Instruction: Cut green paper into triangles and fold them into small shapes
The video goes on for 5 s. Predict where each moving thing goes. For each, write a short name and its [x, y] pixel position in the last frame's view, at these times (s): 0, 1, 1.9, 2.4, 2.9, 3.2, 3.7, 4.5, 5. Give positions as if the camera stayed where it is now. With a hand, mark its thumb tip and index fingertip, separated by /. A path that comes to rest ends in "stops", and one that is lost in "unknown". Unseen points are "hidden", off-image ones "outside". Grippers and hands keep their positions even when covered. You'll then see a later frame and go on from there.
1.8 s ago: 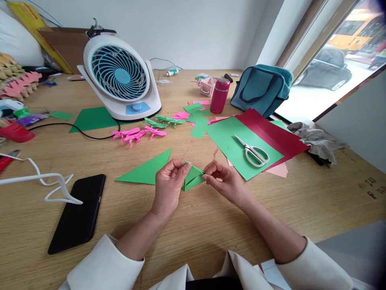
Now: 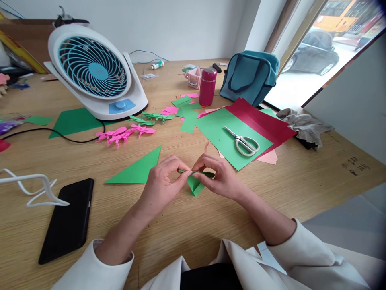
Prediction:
folded green paper: [195, 182] [199, 169] [195, 171] [195, 170] [195, 173] [195, 173] [195, 175] [190, 163] [192, 160]
left hand: [188, 170]/[188, 176] [184, 165]/[185, 170] [188, 169]/[187, 173] [188, 170]/[187, 174] [189, 171]/[189, 175] [189, 171]/[188, 175] [190, 172]/[191, 176] [182, 163]/[177, 166] [191, 167]/[185, 172]
right hand: [195, 175]/[195, 174] [200, 163]/[204, 164] [198, 168]/[199, 166] [199, 168]/[200, 169] [197, 170]/[199, 170] [198, 169]/[200, 171] [197, 173]/[198, 173] [192, 170]/[198, 174] [195, 165]/[203, 171]

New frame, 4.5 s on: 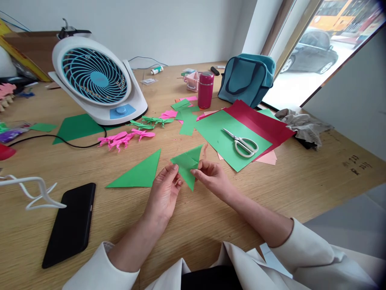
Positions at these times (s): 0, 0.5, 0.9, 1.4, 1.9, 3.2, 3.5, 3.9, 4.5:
left hand: [180, 166]/[176, 169] [189, 169]/[184, 175] [193, 172]/[188, 176] [192, 170]/[188, 174] [191, 171]/[188, 177] [192, 174]/[189, 177] [192, 174]/[190, 174] [191, 173]/[190, 173] [194, 174]/[190, 180]
right hand: [190, 172]/[196, 176] [193, 168]/[202, 173] [191, 170]/[194, 173] [192, 172]/[198, 174] [192, 168]/[196, 174] [195, 168]/[208, 175] [194, 169]/[209, 175] [193, 171]/[207, 177] [194, 166]/[202, 175]

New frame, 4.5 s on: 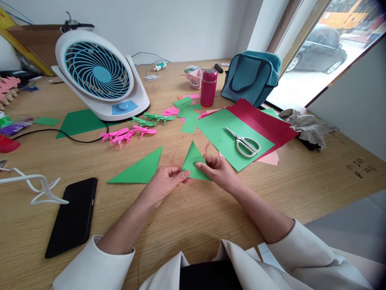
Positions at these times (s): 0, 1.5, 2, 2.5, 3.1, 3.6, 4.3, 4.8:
folded green paper: [194, 163] [172, 159] [168, 176] [171, 162] [170, 164] [172, 162] [171, 160] [168, 161]
left hand: [194, 173]/[191, 178] [186, 168]/[183, 167] [188, 171]/[184, 168] [187, 171]/[186, 171] [188, 171]/[186, 173] [193, 171]/[190, 163] [192, 171]/[188, 169] [191, 172]/[184, 173]
right hand: [195, 165]/[203, 173] [196, 165]/[197, 168] [201, 164]/[199, 163] [200, 162]/[203, 165] [200, 164]/[205, 166] [198, 165]/[205, 167] [190, 173]/[198, 172] [193, 173]/[198, 174]

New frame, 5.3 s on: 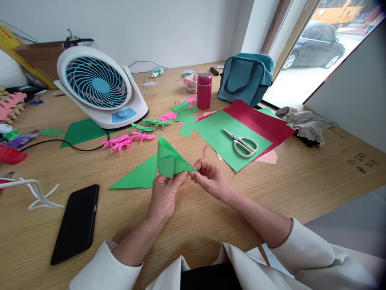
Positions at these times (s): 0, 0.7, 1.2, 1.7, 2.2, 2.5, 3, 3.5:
folded green paper: [171, 160] [181, 159] [184, 160] [188, 161] [189, 160] [188, 160] [187, 160] [192, 161]
left hand: [188, 173]/[184, 176] [186, 170]/[178, 178] [181, 170]/[177, 179] [176, 168]/[179, 175] [182, 167]/[180, 173] [185, 169]/[181, 175] stops

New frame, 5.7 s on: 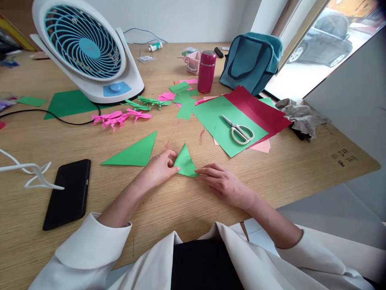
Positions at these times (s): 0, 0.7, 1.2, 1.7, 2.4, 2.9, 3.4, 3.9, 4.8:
folded green paper: [185, 163] [186, 162] [183, 161] [183, 160] [185, 160] [188, 161] [187, 163] [185, 162] [187, 171]
left hand: [179, 168]/[178, 160] [183, 184]/[193, 175] [184, 196]/[191, 174] [188, 209]/[190, 172] [187, 203]/[190, 166] [188, 192]/[190, 156] [190, 179]/[192, 150] [188, 154]/[184, 132] [185, 158]/[188, 159]
right hand: [207, 183]/[194, 181] [213, 176]/[197, 176] [197, 200]/[188, 177] [196, 206]/[189, 176] [197, 205]/[189, 177] [197, 204]/[190, 176] [197, 204]/[190, 176] [197, 203]/[190, 177] [200, 187]/[192, 176]

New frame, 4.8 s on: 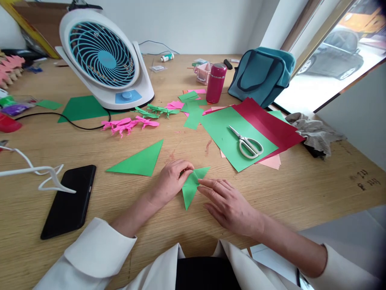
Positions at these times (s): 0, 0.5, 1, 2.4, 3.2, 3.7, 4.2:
folded green paper: [192, 184] [189, 185] [191, 186] [189, 176] [190, 149] stops
flat green paper triangle: [140, 162] [140, 162] [140, 162] [140, 162] [143, 158] [148, 165] [157, 171]
left hand: [191, 170]/[193, 172] [185, 182]/[192, 176] [190, 186]/[192, 173] [167, 172]/[172, 164] [152, 163]/[136, 148] [150, 160]/[141, 158] [156, 163]/[153, 161]
right hand: [206, 204]/[197, 191] [203, 188]/[197, 177] [196, 190]/[194, 172] [195, 208]/[188, 189] [194, 174]/[192, 157] [194, 175]/[189, 163] [192, 173]/[189, 160]

